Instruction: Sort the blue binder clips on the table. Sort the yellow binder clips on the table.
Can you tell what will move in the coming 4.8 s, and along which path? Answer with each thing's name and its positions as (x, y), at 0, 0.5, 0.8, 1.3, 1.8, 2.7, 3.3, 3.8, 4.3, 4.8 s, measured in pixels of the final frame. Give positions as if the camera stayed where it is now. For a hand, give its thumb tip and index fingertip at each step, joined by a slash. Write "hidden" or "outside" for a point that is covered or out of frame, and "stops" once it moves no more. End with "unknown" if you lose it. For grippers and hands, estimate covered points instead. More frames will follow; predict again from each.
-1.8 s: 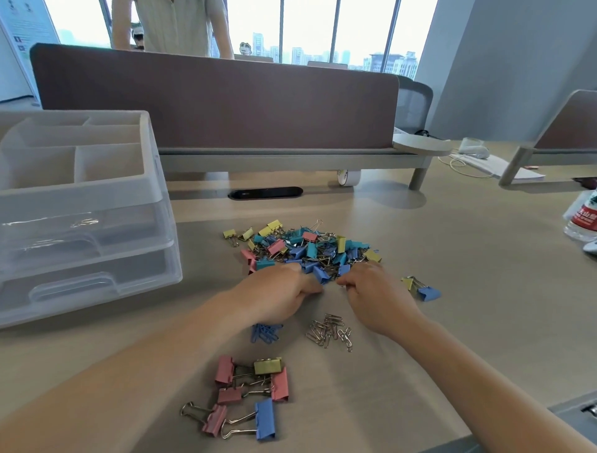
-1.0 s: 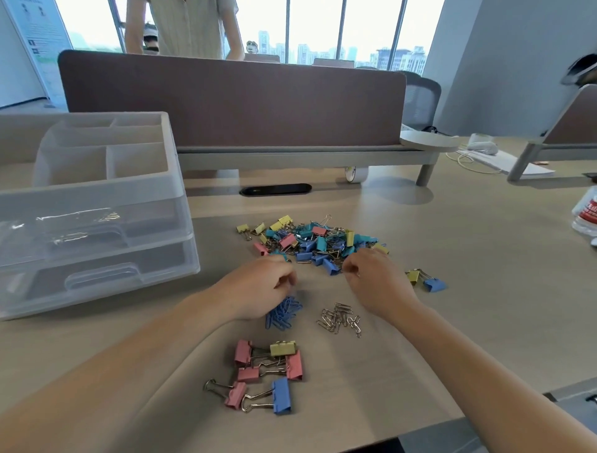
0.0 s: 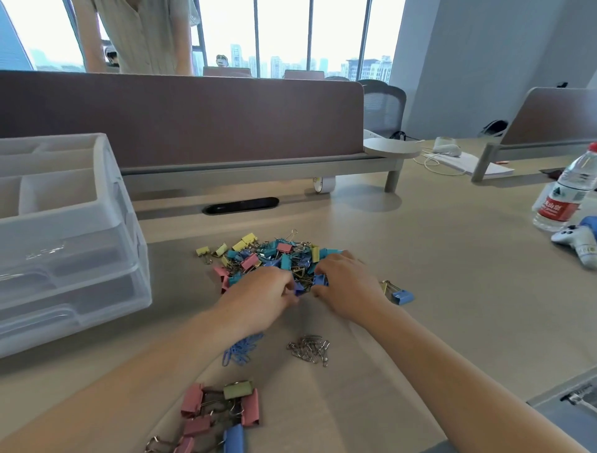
blue binder clip: (298, 288) (298, 283) (298, 285) (311, 280) (356, 298) (410, 280) stops
blue binder clip: (319, 279) (343, 277) (380, 278) hidden hidden hidden hidden hidden hidden hidden
blue binder clip: hidden hidden (345, 279) (345, 279) (347, 278) (350, 275) (379, 309) hidden hidden hidden
yellow binder clip: (366, 298) (366, 298) (366, 298) (386, 290) (394, 290) hidden hidden hidden hidden hidden
left hand: (302, 293)/(295, 290) (302, 286)/(289, 282) (303, 286)/(290, 282) (319, 286)/(311, 277) (362, 304)/(356, 291) (311, 276)/(313, 271) (322, 288)/(323, 272) (316, 293)/(323, 285) (308, 298)/(315, 297) (313, 287)/(332, 276)
right hand: (310, 281)/(313, 266) (334, 278)/(337, 270) (375, 276)/(378, 269) (349, 297)/(361, 281) (385, 294)/(380, 282) (341, 271)/(346, 272) (381, 278)/(379, 282) (336, 281)/(326, 285) (339, 283)/(334, 287) (352, 286)/(342, 287)

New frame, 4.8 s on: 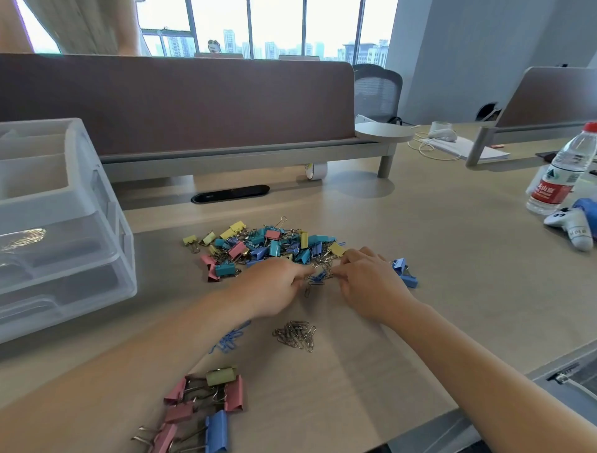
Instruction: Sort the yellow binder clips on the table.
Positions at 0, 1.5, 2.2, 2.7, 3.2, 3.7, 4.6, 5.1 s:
small bunch of blue paper clips: (319, 276) (307, 276) (314, 275) (313, 276) (238, 310) (227, 324) hidden hidden
left hand: (300, 274)/(320, 263) (293, 277)/(303, 269) (302, 272)/(306, 274) (296, 267)/(297, 269) (227, 294)/(230, 296) (208, 285)/(220, 289) (283, 280)/(307, 270) (279, 295)/(304, 299)
right hand: (340, 273)/(330, 274) (317, 267)/(313, 267) (328, 267)/(325, 271) (321, 272)/(324, 276) (252, 300)/(252, 301) (246, 292)/(242, 298) (326, 282)/(315, 283) (323, 277)/(310, 276)

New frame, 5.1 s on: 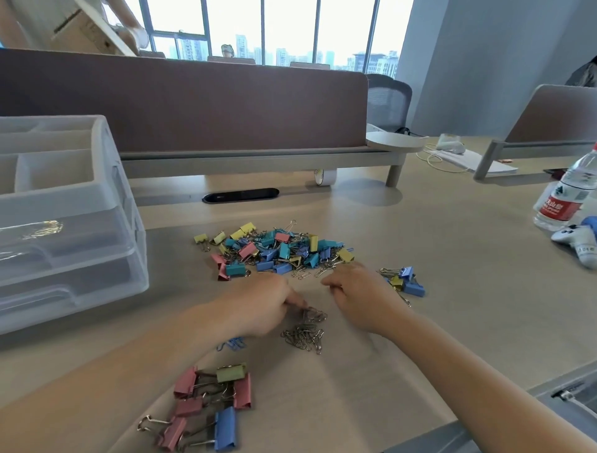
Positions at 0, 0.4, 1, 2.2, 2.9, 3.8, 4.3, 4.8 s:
bunch of silver paper clips: (304, 335) (304, 335) (304, 335) (304, 335) (304, 335) (308, 324) (307, 326) (305, 320)
left hand: (288, 296)/(312, 302) (281, 284)/(294, 284) (278, 285)/(283, 297) (284, 287)/(327, 288) (292, 303)/(301, 297) (300, 336)/(302, 316) (298, 317)/(300, 320) (298, 310)/(300, 313)
right hand: (332, 281)/(319, 279) (313, 274)/(298, 265) (321, 288)/(297, 287) (340, 280)/(327, 285) (332, 288)/(318, 294) (306, 337)/(313, 325) (307, 331)/(315, 321) (316, 319)/(316, 317)

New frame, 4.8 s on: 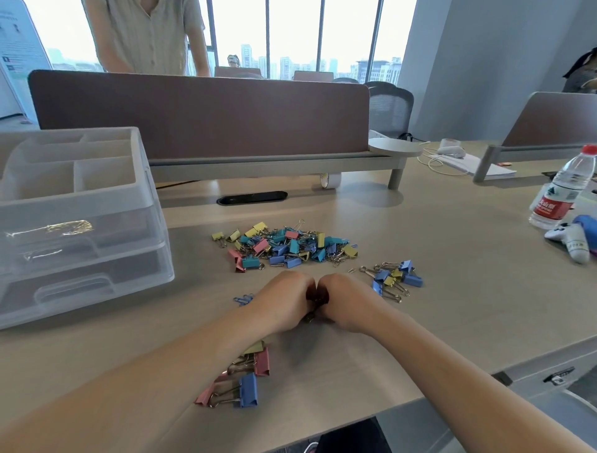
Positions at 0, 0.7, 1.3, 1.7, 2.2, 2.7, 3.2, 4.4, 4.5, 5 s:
bunch of silver paper clips: (314, 306) (314, 301) (313, 301) (294, 275) (305, 275) (311, 292) (304, 276) (106, 163) (106, 163) hidden
left hand: (308, 297)/(310, 300) (309, 287)/(308, 289) (305, 291)/(308, 296) (292, 268)/(286, 275) (303, 270)/(300, 277) (296, 288)/(303, 292) (296, 270)/(299, 274) (87, 152)/(99, 161) (86, 155)/(96, 163) (224, 225)/(219, 231)
right hand: (324, 305)/(324, 303) (323, 288)/(322, 289) (326, 291)/(323, 297) (302, 272)/(306, 276) (318, 271)/(319, 277) (321, 291)/(323, 295) (315, 274)/(318, 277) (111, 154)/(122, 160) (115, 147)/(124, 160) (259, 229)/(260, 236)

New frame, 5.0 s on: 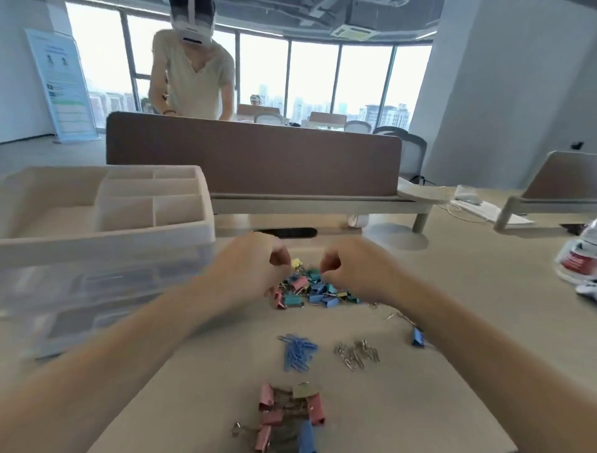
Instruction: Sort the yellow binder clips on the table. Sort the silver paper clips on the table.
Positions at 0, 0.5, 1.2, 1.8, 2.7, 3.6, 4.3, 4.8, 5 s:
left hand: (293, 267)/(289, 273) (350, 367)/(343, 346) (358, 361)/(352, 349) (364, 365)/(352, 348) (356, 352)/(351, 349) (355, 354)/(357, 347) (356, 352)/(361, 346) (350, 346)/(354, 347) (346, 340)/(350, 346)
right hand: (321, 273)/(322, 280) (393, 354)/(398, 359) (367, 356)/(369, 348) (367, 358)/(353, 338) (374, 349)/(364, 343) (377, 353)/(374, 353) (382, 347)/(377, 351) (379, 353)/(377, 356) (379, 353)/(381, 352)

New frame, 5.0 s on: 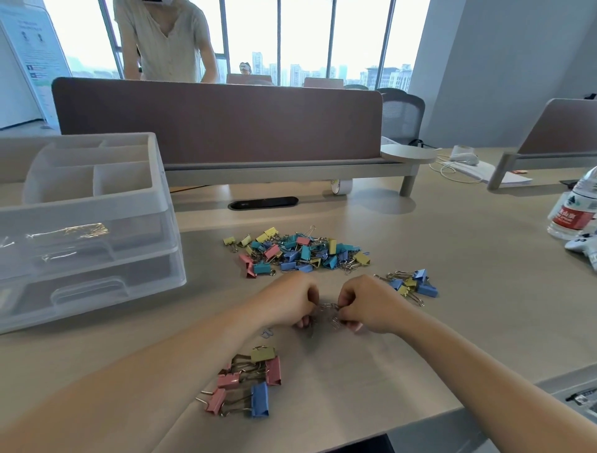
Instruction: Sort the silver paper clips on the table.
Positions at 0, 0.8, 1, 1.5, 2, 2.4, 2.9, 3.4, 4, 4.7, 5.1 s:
bunch of silver paper clips: (326, 311) (276, 257) (194, 197) (125, 178) hidden hidden hidden hidden hidden hidden hidden
few silver paper clips: hidden (311, 328) (311, 328) (311, 328) (311, 328) (311, 328) (325, 330) (322, 328) (322, 322) (319, 325) (323, 305)
left hand: (310, 303)/(314, 309) (258, 247)/(254, 250) (174, 193)/(168, 193) (112, 164)/(120, 167) (107, 164)/(113, 169) (264, 272)/(259, 274) (317, 333)/(303, 323) (307, 318)/(302, 320) (302, 317)/(301, 319) (302, 316)/(300, 324) (290, 287)/(289, 302)
right hand: (342, 314)/(344, 313) (296, 262)/(300, 261) (215, 205)/(219, 203) (135, 163)/(135, 169) (143, 161)/(141, 164) (299, 276)/(301, 280) (330, 323)/(353, 323) (340, 318)/(343, 319) (338, 318)/(337, 320) (333, 323)/(336, 327) (332, 302)/(335, 309)

